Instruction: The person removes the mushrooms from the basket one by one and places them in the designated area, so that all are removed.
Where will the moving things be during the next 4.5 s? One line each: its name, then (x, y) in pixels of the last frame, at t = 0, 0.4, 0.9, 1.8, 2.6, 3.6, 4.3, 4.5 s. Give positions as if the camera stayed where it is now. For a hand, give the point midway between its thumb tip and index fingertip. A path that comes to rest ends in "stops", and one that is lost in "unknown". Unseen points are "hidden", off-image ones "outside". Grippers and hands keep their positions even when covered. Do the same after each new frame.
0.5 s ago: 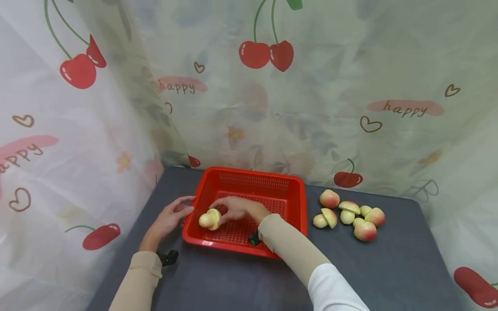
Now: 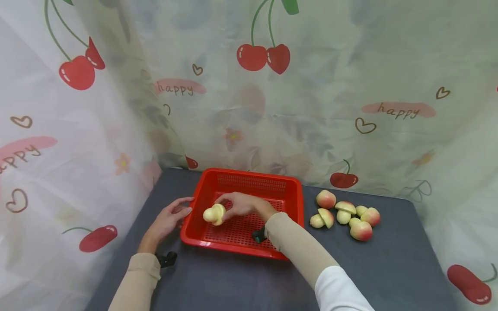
pale yellow toy mushroom: (215, 214) (222, 210) (230, 205) (272, 200) (312, 210) (344, 226) (343, 234) (343, 234)
right hand: (220, 210) (226, 206) (236, 202) (276, 198) (317, 207) (346, 223) (344, 233) (344, 231)

